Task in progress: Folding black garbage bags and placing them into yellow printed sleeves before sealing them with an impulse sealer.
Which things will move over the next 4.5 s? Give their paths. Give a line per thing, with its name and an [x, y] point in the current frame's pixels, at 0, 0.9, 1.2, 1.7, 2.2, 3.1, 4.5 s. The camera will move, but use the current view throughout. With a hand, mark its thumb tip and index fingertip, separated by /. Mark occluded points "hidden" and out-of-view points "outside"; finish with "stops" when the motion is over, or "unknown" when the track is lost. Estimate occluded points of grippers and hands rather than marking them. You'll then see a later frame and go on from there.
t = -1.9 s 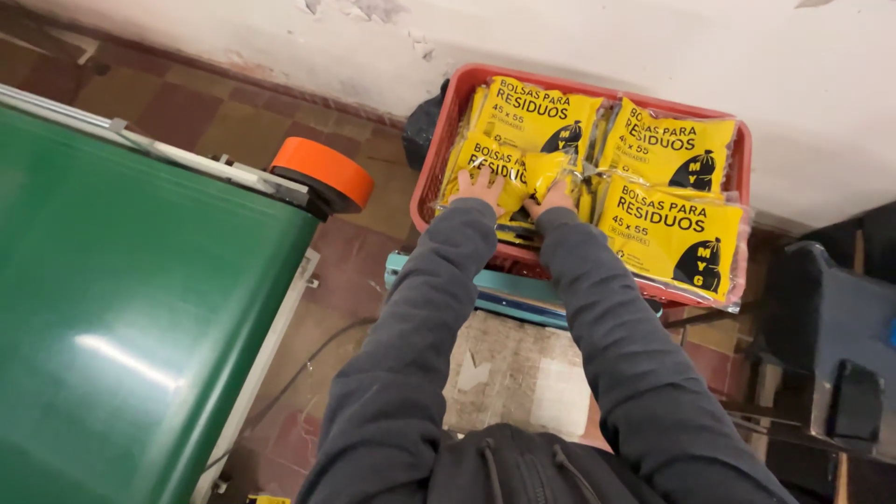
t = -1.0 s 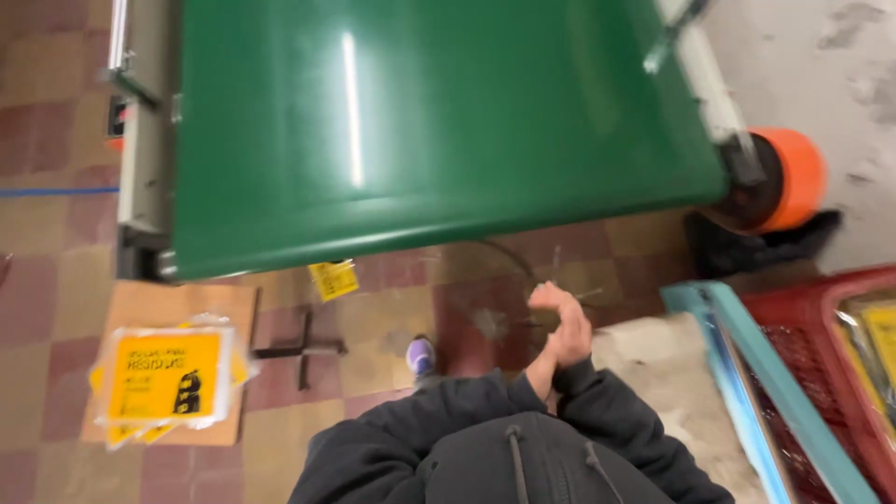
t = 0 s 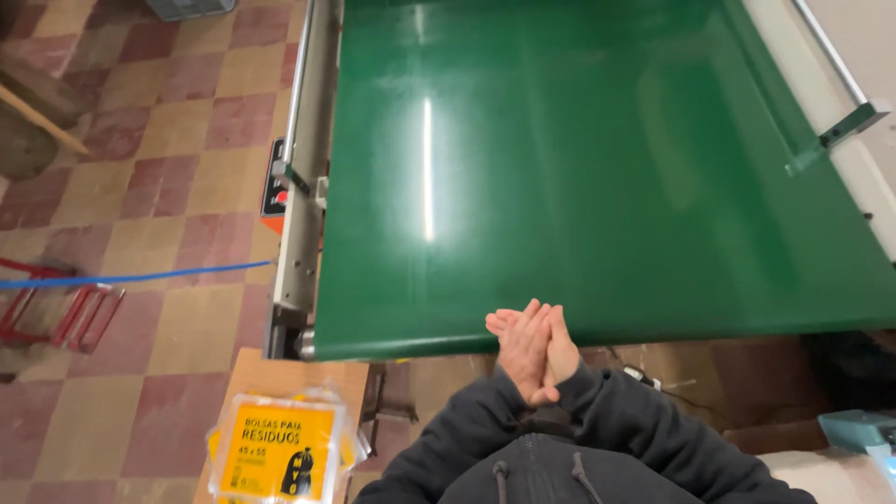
black garbage bag stack: hidden [620, 32] [620, 32] [652, 173] [640, 180] [622, 191] [660, 205]
left hand: [557, 389]/[546, 318] [608, 299]/[583, 293] [622, 308]/[626, 264] [627, 294]/[638, 264] [602, 173]/[597, 174] [576, 181]/[565, 175] [613, 276]/[602, 272]
right hand: [558, 305]/[501, 311] [706, 234]/[718, 225] [723, 215]/[750, 209] [730, 269]/[765, 280] [754, 151]/[736, 175] [667, 124]/[672, 107] [634, 273]/[636, 237]

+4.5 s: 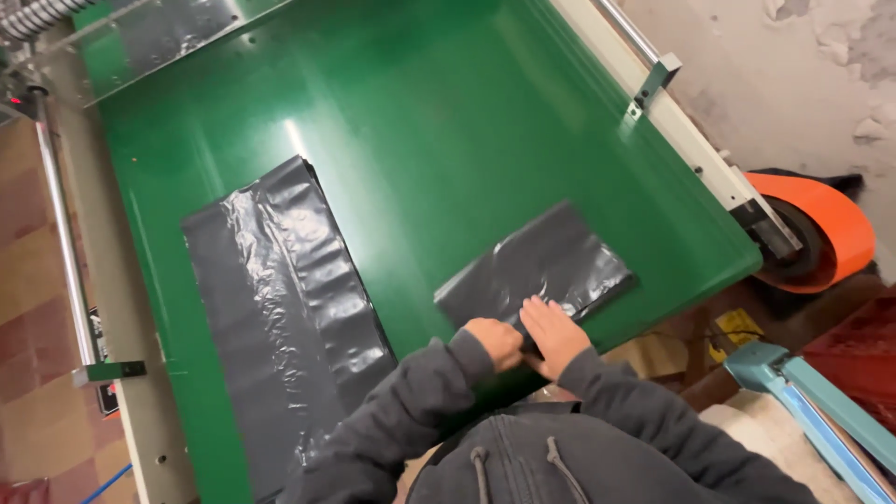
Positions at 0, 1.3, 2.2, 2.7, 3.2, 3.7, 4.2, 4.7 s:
black garbage bag stack: [535, 276] [559, 310] stops
black garbage bag stack: [287, 322] [296, 325] [359, 299] [378, 305] [382, 350] [398, 340] [389, 364] [421, 346]
left hand: [516, 356]/[505, 349] [376, 468]/[347, 435] [273, 352]/[260, 349] [278, 347]/[276, 353] [270, 354]/[272, 354] [376, 351]/[349, 322] [380, 445]/[373, 438] [347, 355]/[335, 349]
right hand: [534, 352]/[524, 313] [410, 446]/[364, 407] [389, 269]/[385, 245] [359, 224]/[354, 204] [419, 358]/[397, 356] [346, 363]/[341, 317] [393, 447]/[365, 422] [450, 370]/[448, 363]

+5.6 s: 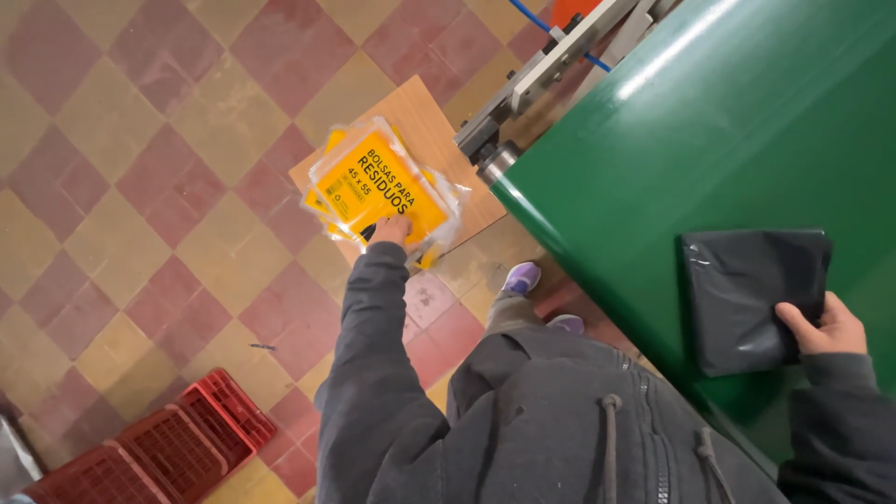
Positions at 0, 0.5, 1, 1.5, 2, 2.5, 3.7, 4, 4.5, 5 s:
black garbage bag stack: outside outside outside outside outside outside outside outside outside [886, 466]
black garbage bag stack: [753, 301] [741, 328] [745, 388] [707, 332] [685, 327] [686, 328] [625, 363] [683, 261] hidden hidden
yellow printed sleeve: [378, 189] [404, 188] [763, 189] [773, 191] [762, 193] [757, 201] [666, 293] [688, 249] [739, 247] [710, 216]
yellow printed sleeve: hidden hidden [363, 208] [363, 208] [363, 208] [363, 208] [363, 208] [363, 208] [374, 184] [366, 171]
left hand: [419, 242]/[409, 231] [442, 207]/[446, 207] [715, 265]/[719, 248] [747, 270]/[757, 248] [720, 289]/[727, 274] [755, 283]/[780, 271] [579, 330]/[573, 329] [589, 260]/[592, 282] [415, 236]/[406, 231] [384, 180]/[383, 181]
right hand: [779, 306]/[791, 304] [785, 337]/[783, 318] [789, 412]/[792, 383] [733, 358]/[754, 338] [724, 309]/[734, 294] [724, 292]/[723, 275] [687, 369]/[680, 379] [787, 278]/[781, 304] [812, 314]/[800, 326] [852, 467]/[887, 457]

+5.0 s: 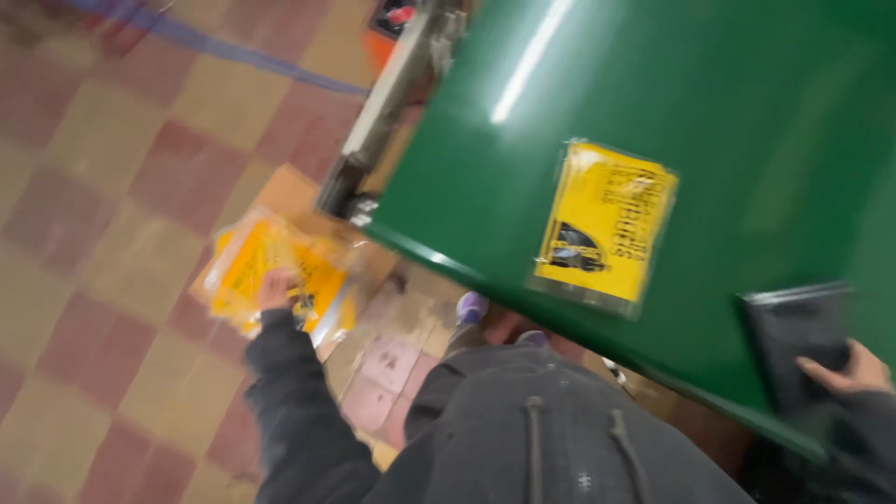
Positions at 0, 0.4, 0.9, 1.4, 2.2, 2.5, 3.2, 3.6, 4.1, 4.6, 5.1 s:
black garbage bag stack: [801, 350] [764, 329] [772, 396] [705, 352] [666, 320] [657, 318] [734, 217] hidden hidden hidden hidden
yellow printed sleeve: [606, 227] [606, 227] [606, 227] [606, 227] [606, 227] [606, 227] [606, 227] [606, 227] [631, 206] [663, 180] [707, 145]
yellow printed sleeve: [273, 266] [599, 183] [718, 212] [746, 210] [727, 214] [716, 220] [753, 202] [601, 197] [591, 189] [589, 181] [686, 202]
left hand: [290, 269]/[290, 270] [652, 224]/[653, 219] [705, 287]/[701, 269] [732, 280]/[732, 265] [649, 254]/[640, 244] [631, 255]/[624, 248] [638, 197]/[625, 187] [546, 224]/[544, 215] [642, 182]/[640, 130] [646, 186]/[638, 124] [678, 257]/[722, 191]
right hand: [788, 361]/[813, 340] [781, 350]/[824, 352] [809, 417]/[806, 393] [724, 385]/[739, 363] [737, 304]/[735, 297] [720, 306]/[715, 311] [835, 226]/[834, 243] [650, 261]/[649, 270] [617, 271]/[614, 277] [614, 263]/[607, 272] [722, 250]/[726, 252]

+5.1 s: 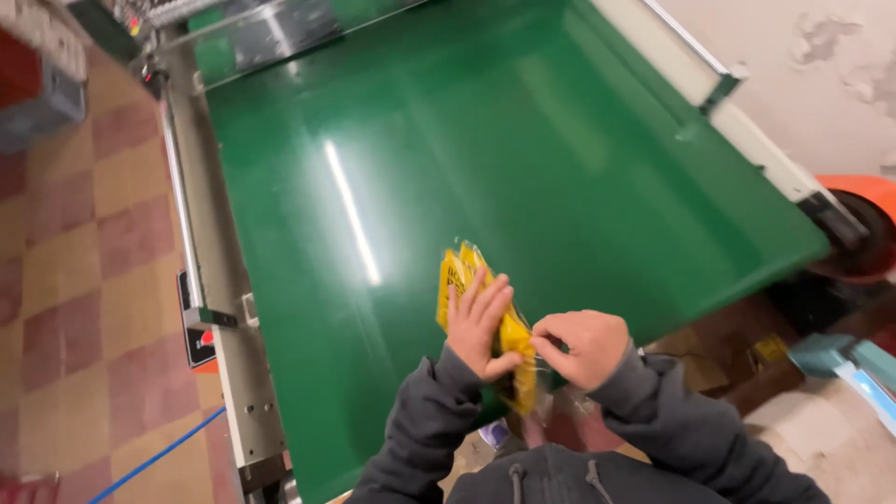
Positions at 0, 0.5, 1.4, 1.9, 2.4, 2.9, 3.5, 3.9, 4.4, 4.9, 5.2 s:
yellow printed sleeve: [459, 287] [672, 427] outside outside outside outside outside outside outside outside outside
yellow printed sleeve: [490, 319] outside outside [777, 502] [790, 494] [789, 496] outside outside outside outside outside
teal impulse sealer: [857, 371] [857, 371] [857, 371] [857, 371] [857, 371] [857, 371] outside outside outside outside outside
left hand: [525, 354]/[505, 287] outside [831, 457]/[818, 445] [796, 426]/[780, 422] [809, 414]/[790, 413] [808, 414]/[787, 411] outside outside outside outside outside
right hand: [537, 341]/[541, 337] outside outside outside outside outside outside outside outside outside outside

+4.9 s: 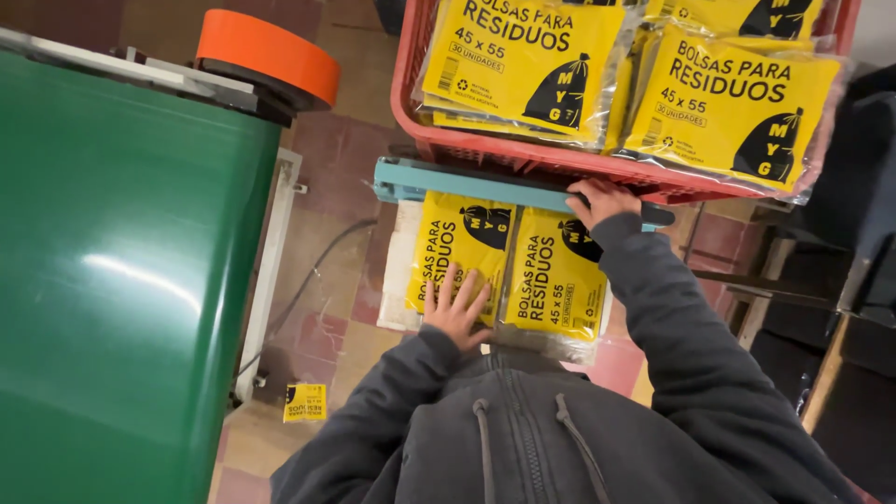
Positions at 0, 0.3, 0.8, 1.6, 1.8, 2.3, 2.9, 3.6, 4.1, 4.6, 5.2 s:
yellow printed sleeve: [557, 274] [557, 274] [557, 274] [557, 274] [563, 293] [568, 291] [585, 272] [561, 333] outside hidden hidden
yellow printed sleeve: [459, 259] [457, 267] [470, 279] [468, 271] [461, 272] [466, 274] [500, 273] [543, 349] outside hidden hidden
teal impulse sealer: [518, 193] [515, 200] [528, 213] [520, 206] [516, 207] [529, 213] stops
left hand: [494, 335]/[488, 284] [484, 357]/[483, 308] [513, 281]/[500, 243] [515, 278]/[500, 239] [553, 297]/[541, 254] [509, 281]/[485, 245] [484, 265]/[466, 253] [524, 344]/[512, 300] [469, 418]/[441, 390] [285, 485]/[292, 497] outside
right hand: [567, 199]/[572, 189] [565, 205]/[569, 195] [579, 216]/[583, 205] [578, 212]/[581, 198] [571, 211]/[574, 198] [586, 221]/[589, 207] [608, 273]/[611, 263] [608, 360]/[670, 299] outside unknown

